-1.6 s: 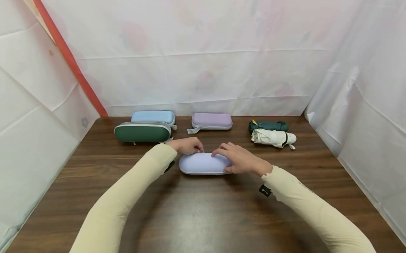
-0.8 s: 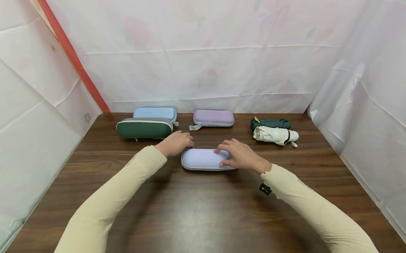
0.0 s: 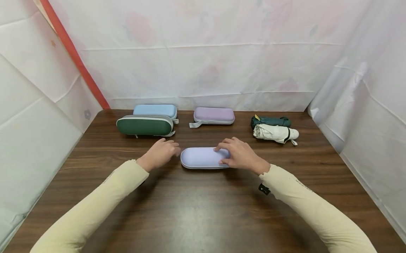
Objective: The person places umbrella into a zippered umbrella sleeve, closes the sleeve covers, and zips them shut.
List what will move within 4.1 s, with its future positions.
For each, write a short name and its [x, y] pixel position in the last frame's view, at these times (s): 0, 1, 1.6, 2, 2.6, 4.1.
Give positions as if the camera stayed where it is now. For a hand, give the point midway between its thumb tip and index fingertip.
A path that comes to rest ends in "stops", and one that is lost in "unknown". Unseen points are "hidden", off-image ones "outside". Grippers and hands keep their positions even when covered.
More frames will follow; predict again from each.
lavender oval umbrella case: [208, 158] [208, 158] [210, 158] [211, 163] [214, 167] [214, 166]
left hand: [169, 155] [175, 169] [188, 171] [186, 173] [185, 167] [171, 166]

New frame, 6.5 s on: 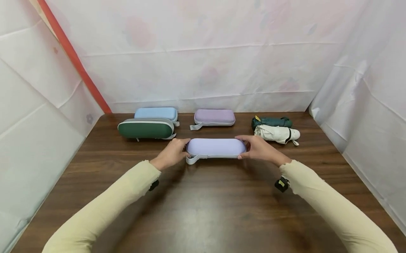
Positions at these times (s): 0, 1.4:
lavender oval umbrella case: [216, 148] [216, 130]
left hand: [185, 150] [187, 129]
right hand: [231, 148] [228, 128]

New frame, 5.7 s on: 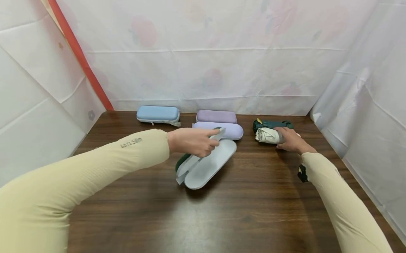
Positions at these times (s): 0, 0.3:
left hand: [200, 144] [205, 154]

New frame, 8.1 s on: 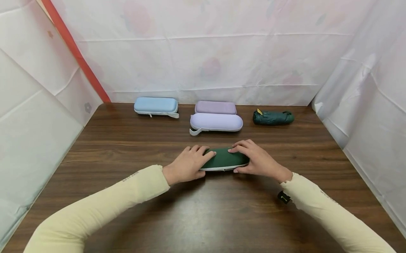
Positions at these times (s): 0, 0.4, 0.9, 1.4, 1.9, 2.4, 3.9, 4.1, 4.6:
dark green oval umbrella case: [219, 160] [219, 159] [219, 160] [219, 161] [220, 161] [222, 164] [221, 162] [221, 168] [215, 166]
left hand: [206, 163] [205, 162] [208, 162] [209, 163] [210, 165] [210, 167] [216, 163] [219, 164] [217, 167]
right hand: [226, 162] [221, 162] [221, 161] [227, 153] [225, 147] [226, 156] [242, 150] [237, 146] [227, 141]

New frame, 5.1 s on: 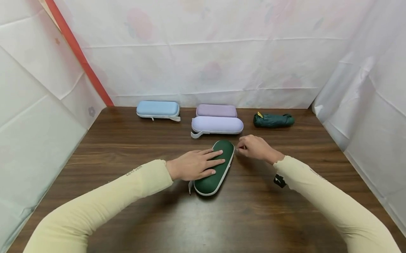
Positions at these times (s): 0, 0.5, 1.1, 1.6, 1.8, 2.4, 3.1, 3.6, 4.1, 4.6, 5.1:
right hand: [232, 151] [227, 164] [220, 156] [225, 166] [230, 170] [227, 162] [241, 169] [241, 175] [239, 180] [230, 183] [233, 168]

